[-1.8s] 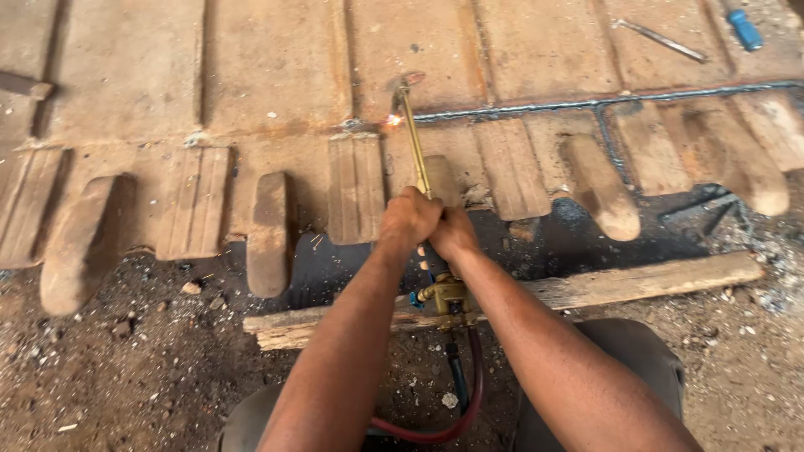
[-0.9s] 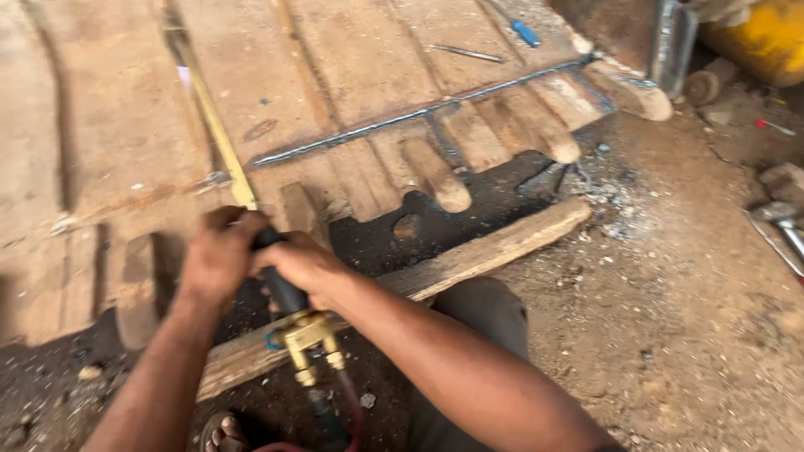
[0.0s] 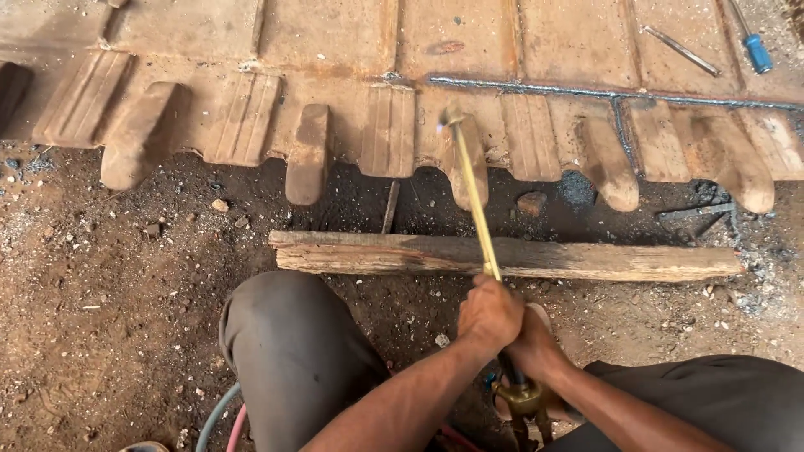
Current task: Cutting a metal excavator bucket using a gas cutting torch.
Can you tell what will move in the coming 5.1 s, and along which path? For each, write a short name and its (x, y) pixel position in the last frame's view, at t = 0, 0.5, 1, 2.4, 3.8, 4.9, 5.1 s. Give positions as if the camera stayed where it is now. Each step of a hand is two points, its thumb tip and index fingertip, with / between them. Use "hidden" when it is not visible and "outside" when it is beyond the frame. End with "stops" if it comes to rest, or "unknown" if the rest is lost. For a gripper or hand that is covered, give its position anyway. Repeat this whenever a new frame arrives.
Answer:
brass gas cutting torch: (492, 270) (484, 276) (468, 260) (478, 278) (484, 269) (448, 278) (448, 278)
left hand: (509, 291)/(492, 293) (502, 297)/(484, 297) (488, 279)/(470, 280) (496, 286)/(478, 285) (504, 300)/(483, 287) (455, 290)/(448, 295) (458, 291)/(447, 294)
right hand: (497, 330)/(493, 332) (491, 337)/(492, 332) (475, 308)/(478, 315) (482, 308)/(475, 317) (478, 313)/(482, 311) (454, 322)/(468, 296) (452, 322)/(470, 297)

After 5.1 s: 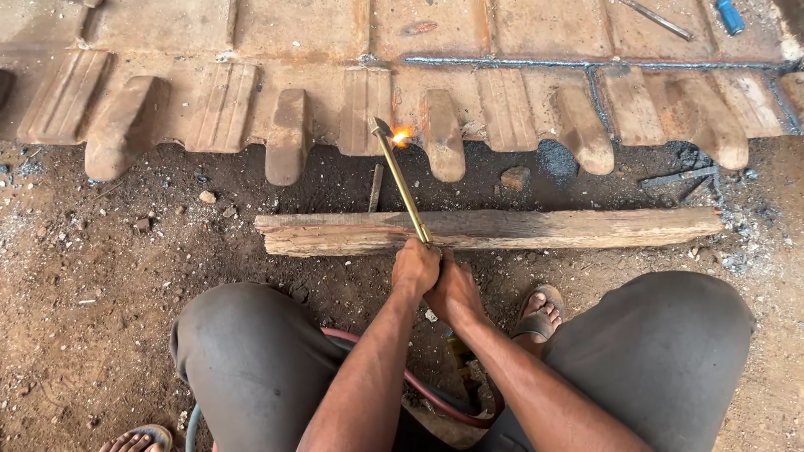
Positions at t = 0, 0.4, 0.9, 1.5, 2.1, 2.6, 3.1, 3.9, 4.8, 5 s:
brass gas cutting torch: (425, 239) (427, 238) (432, 238) (451, 235) stops
left hand: (434, 249)/(425, 255) (436, 251)/(431, 259) (441, 246)/(434, 255) (465, 257)/(455, 262) (469, 258)/(458, 262) (471, 260)/(458, 262) (469, 259)/(457, 260) stops
right hand: (431, 280)/(447, 256) (432, 281)/(448, 257) (435, 280)/(448, 258) (454, 273)/(455, 269) (454, 274)/(454, 274) (454, 274)/(450, 283) stops

